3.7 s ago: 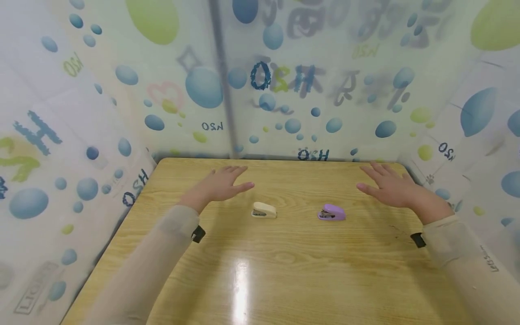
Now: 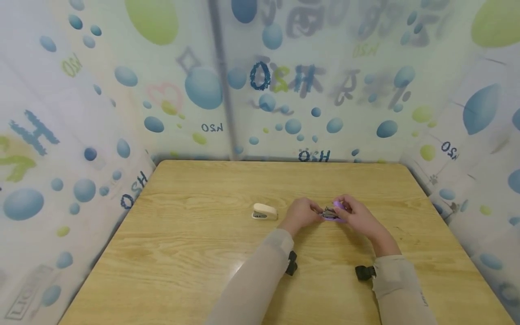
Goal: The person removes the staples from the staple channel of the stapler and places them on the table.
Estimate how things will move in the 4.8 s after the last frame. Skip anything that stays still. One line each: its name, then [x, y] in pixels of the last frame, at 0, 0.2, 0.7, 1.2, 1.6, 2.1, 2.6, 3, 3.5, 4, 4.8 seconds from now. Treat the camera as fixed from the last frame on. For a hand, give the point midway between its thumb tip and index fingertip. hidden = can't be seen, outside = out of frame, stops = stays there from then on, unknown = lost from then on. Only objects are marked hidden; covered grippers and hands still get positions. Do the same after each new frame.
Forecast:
purple stapler: [333, 213] [334, 214] [340, 214] [346, 214] [346, 214] [344, 214] [338, 212] [333, 215] [357, 209] stops
right hand: [329, 205] [333, 204] [346, 203] [361, 208] [361, 206] [355, 195] [331, 211] [331, 214] [329, 214] [322, 211] [322, 209]

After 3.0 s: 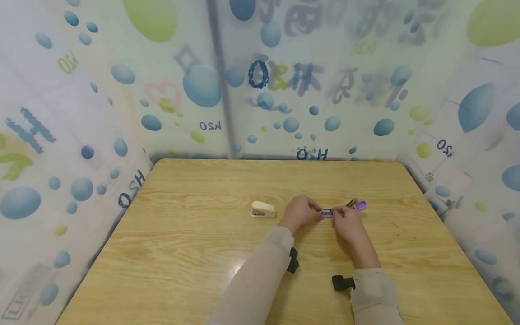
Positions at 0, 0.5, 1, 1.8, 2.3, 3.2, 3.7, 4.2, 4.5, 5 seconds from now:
purple stapler: [331, 212] [355, 207] [357, 206] [357, 206] [333, 213] [344, 211] stops
silver strip of staples: [327, 211] [325, 212] [323, 210] [331, 203] [336, 198] [391, 195] [381, 211] [376, 214] stops
right hand: [329, 211] [327, 212] [320, 209] [320, 207] [335, 196] [389, 194] [381, 210] [376, 214] stops

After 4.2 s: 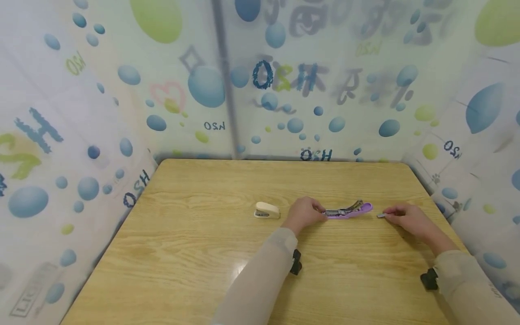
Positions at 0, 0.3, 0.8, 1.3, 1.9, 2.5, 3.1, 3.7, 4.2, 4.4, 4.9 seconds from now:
left hand: [323, 216] [323, 216] [323, 216] [323, 216] [323, 216] [323, 216] [323, 216] [323, 214] [291, 204] [270, 199] [252, 210]
right hand: [382, 215] [382, 215] [381, 215] [381, 216] [382, 216] [382, 216] [383, 215] [386, 201] [352, 178] [328, 175] [264, 188]

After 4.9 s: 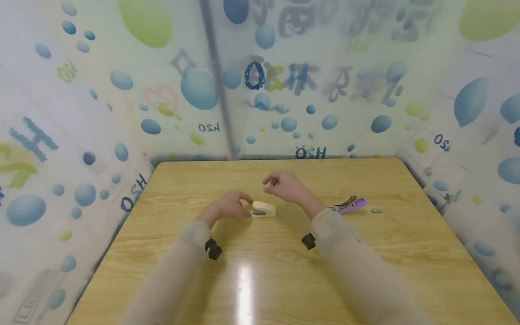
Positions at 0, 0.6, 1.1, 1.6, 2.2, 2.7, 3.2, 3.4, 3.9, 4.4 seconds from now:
cream stapler: [264, 209] [248, 208] [248, 210] [250, 209] [251, 210] [252, 209] [255, 210] [257, 210] [259, 212] [263, 211]
right hand: [260, 188] [240, 210] [241, 213] [241, 211] [242, 210] [242, 210] [247, 205] [250, 204] [262, 202] [270, 202]

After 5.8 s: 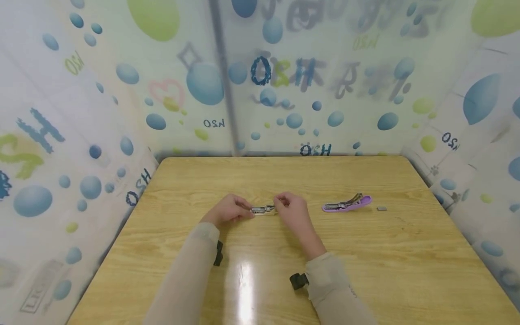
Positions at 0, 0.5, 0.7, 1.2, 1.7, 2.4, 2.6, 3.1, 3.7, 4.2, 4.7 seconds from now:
cream stapler: [266, 209] [280, 202] [282, 201] [283, 201] [283, 201] [286, 201] [288, 201] [269, 208] stops
silver strip of staples: hidden [256, 210] [256, 210] [255, 210] [254, 210] [266, 197] [270, 192] [280, 181] [301, 193] [302, 207] [302, 209]
right hand: [269, 200] [255, 209] [256, 211] [257, 212] [253, 209] [251, 204] [252, 199] [278, 183] [301, 195] [300, 207] [302, 210]

